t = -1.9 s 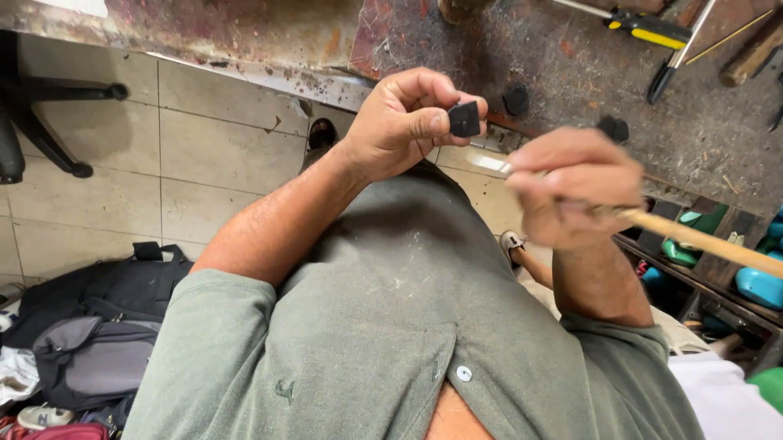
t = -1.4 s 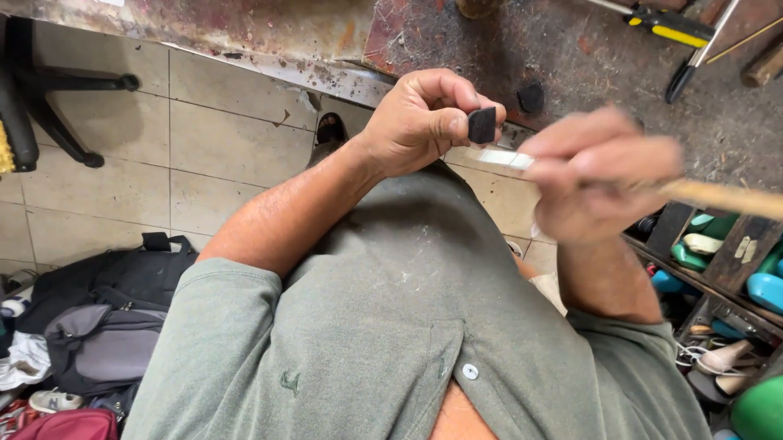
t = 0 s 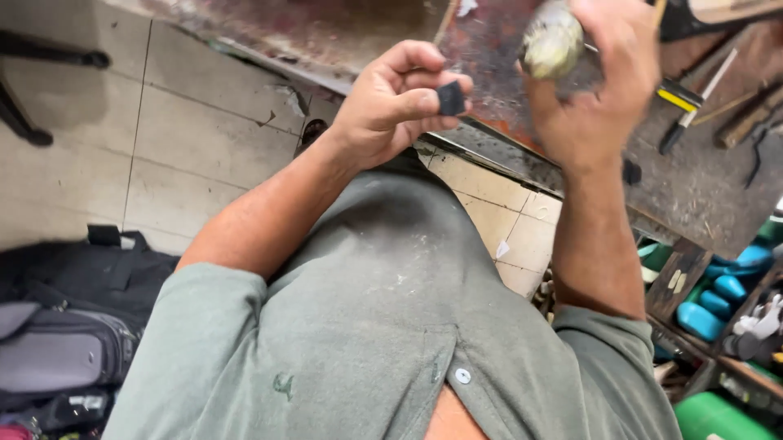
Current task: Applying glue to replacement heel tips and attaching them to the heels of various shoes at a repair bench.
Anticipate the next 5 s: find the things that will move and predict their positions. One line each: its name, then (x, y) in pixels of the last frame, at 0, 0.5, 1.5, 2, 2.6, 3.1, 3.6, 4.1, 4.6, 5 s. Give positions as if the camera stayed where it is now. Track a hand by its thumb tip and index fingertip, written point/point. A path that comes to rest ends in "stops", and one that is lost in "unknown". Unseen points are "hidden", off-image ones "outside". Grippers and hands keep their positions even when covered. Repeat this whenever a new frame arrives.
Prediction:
long wooden-handled glue brush: (658, 15) (658, 15) (658, 15) (658, 15) (707, 188) (673, 246) (610, 266) (556, 308) (534, 337) (606, 290)
crusty glue bottle with nozzle: (553, 43) (516, 51) (531, 104) (513, 52) (500, 72) (500, 72) (500, 72) hidden hidden hidden
black rubber heel tip: (450, 99) (439, 75) (438, 70) (406, 111) (476, 172) (512, 200) (471, 185) (457, 186) (462, 181) (467, 198)
left hand: (437, 102)/(439, 66) (421, 74)/(433, 38) (424, 71)/(430, 35) (404, 107)/(402, 79) (466, 168)/(470, 140) (499, 197)/(512, 168) (453, 184)/(478, 149) (435, 187)/(468, 146) (444, 178)/(474, 138) (449, 195)/(484, 159)
right hand: (529, 52)/(578, 9) (525, 47)/(506, 15) (509, 73)/(520, 73) (494, 48)/(533, 39) (723, 196)/(692, 184) (580, 223)/(622, 217) (545, 222)/(579, 225) (472, 220)/(511, 244) (447, 231)/(482, 259) (528, 209)/(553, 241)

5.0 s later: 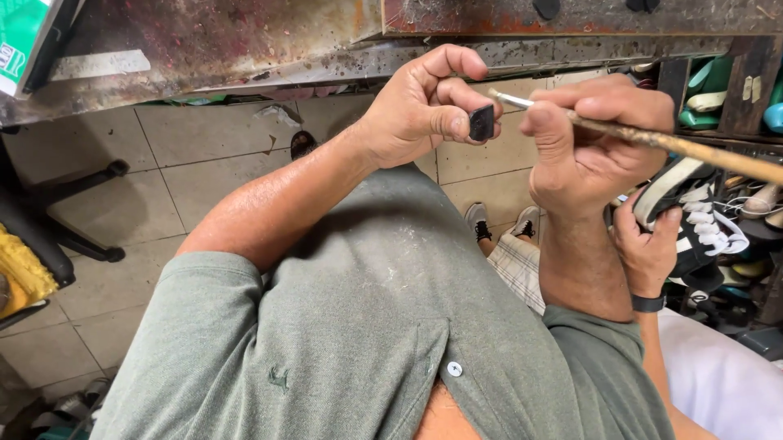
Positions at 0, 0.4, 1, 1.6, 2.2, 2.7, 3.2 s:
long wooden-handled glue brush: (655, 139) (638, 192) (664, 179) (639, 236) (671, 166) (598, 92) (604, 106)
black rubber heel tip: (481, 122) (475, 108) (487, 129) (486, 128) (488, 129) (494, 127) (494, 131)
left hand: (462, 129)/(479, 77) (460, 118)/(471, 64) (472, 131)/(482, 75) (466, 136)/(478, 80) (481, 143)/(477, 89) (478, 125)/(544, 74) (488, 152)/(471, 62)
right hand: (544, 102)/(582, 119) (519, 133)/(553, 143) (533, 137)/(574, 151) (519, 170)/(551, 188) (568, 108)/(594, 128) (500, 122)/(512, 122) (502, 135)/(514, 133)

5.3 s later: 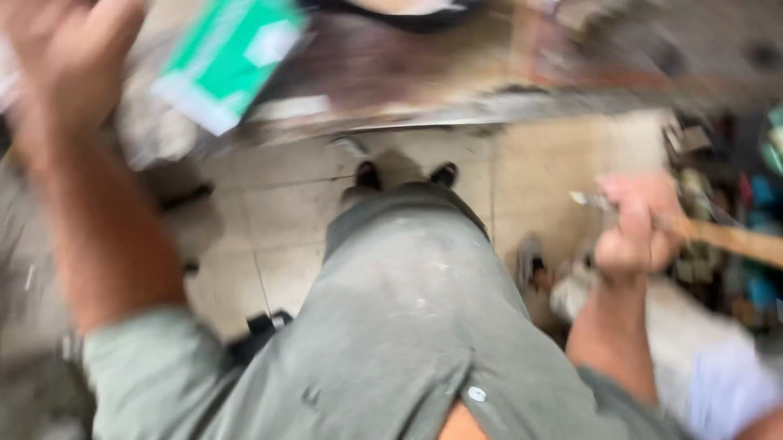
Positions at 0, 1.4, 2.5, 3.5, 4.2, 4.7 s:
long wooden-handled glue brush: (697, 229) outside hidden outside stops
crusty glue bottle with nozzle: hidden (585, 20) outside outside outside (730, 93)
black rubber heel tip: (667, 57) (694, 59) (530, 65) (735, 88) (703, 79) (648, 67)
left hand: (119, 1)/(78, 26) (654, 72)/(696, 7) (507, 76)/(526, 32) (699, 105)/(706, 56) (672, 98)/(677, 42) (623, 83)/(617, 34)
right hand: (634, 200)/(610, 196) (747, 44)/(758, 47) (603, 18)/outside outside outside (709, 96)/(720, 61)

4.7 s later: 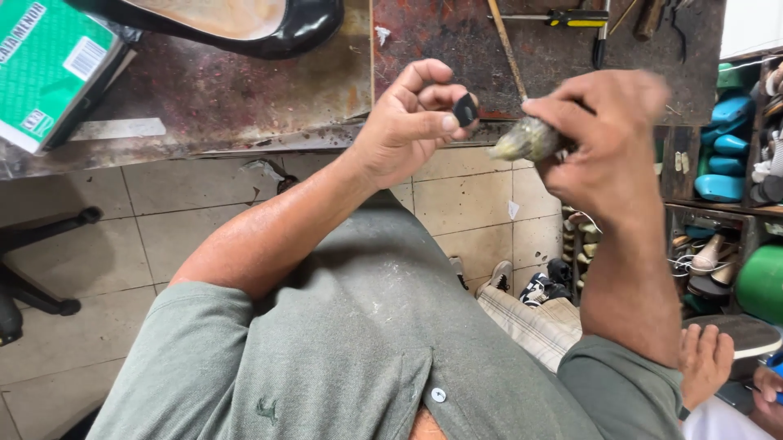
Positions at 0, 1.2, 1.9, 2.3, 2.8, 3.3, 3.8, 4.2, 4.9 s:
long wooden-handled glue brush: (502, 31) (573, 241) (703, 418) (734, 422) (725, 420) (732, 410) (609, 239) (675, 376) (677, 386)
crusty glue bottle with nozzle: (547, 134) (444, 26) (444, 26) hidden hidden hidden hidden hidden hidden
black rubber heel tip: (465, 110) (438, 220) (639, 308) (659, 328) (665, 320) (658, 322) (611, 272) (613, 305) (601, 307)
left hand: (454, 124)/(446, 80) (425, 222)/(450, 192) (629, 309)/(645, 288) (650, 328)/(669, 307) (653, 322)/(673, 297) (646, 328)/(662, 297) (600, 274)/(625, 247) (599, 308)/(628, 276) (588, 308)/(622, 277)
right hand: (531, 136)/(529, 107) (572, 243)/(576, 237) (674, 359)/(686, 372) (696, 365)/(710, 378) (696, 366)/(704, 379) (695, 357)/(703, 367) (593, 265)/(592, 268) (649, 342)/(661, 347) (657, 352)/(651, 356)

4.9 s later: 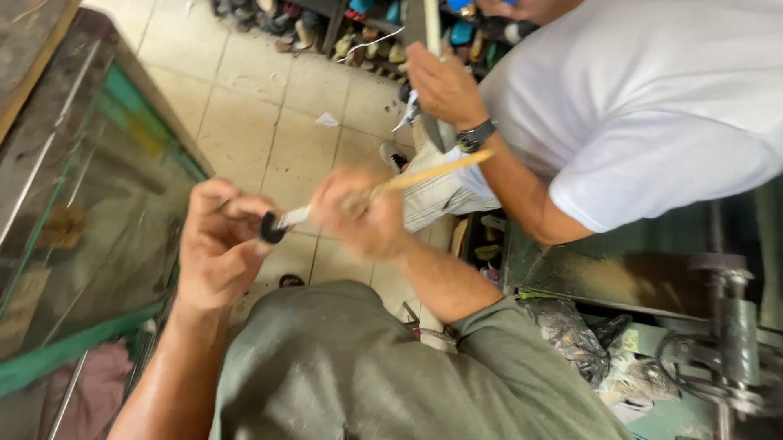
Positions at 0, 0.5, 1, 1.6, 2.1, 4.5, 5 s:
long wooden-handled glue brush: (385, 188) (395, 192) (345, 173) (214, 286) outside hidden (92, 361)
black rubber heel tip: (272, 227) (231, 251) (200, 292) outside outside hidden hidden
left hand: (268, 245)/(229, 193) (234, 264)/(182, 231) (206, 309)/(141, 281) outside outside outside outside
right hand: (317, 210)/(321, 219) (289, 241)/(310, 231) (237, 239)/(249, 240) outside outside outside outside

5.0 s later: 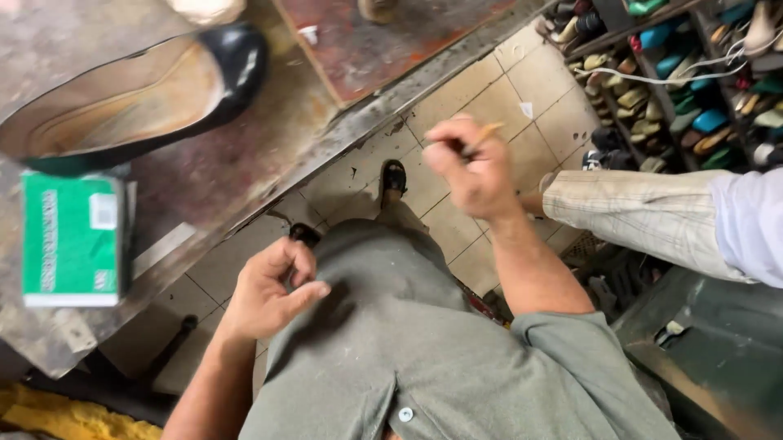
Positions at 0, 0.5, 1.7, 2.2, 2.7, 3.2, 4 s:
long wooden-handled glue brush: (475, 143) (612, 69) outside stops
crusty glue bottle with nozzle: (378, 9) (378, 9) outside outside outside outside outside
black rubber heel tip: outside outside (439, 124) outside outside stops
left hand: (327, 284)/(299, 281) (523, 3)/outside (456, 122)/(444, 104) (471, 0)/outside (454, 2)/outside stops
right hand: (431, 149)/(428, 142) (604, 47)/(583, 56) outside outside outside outside outside

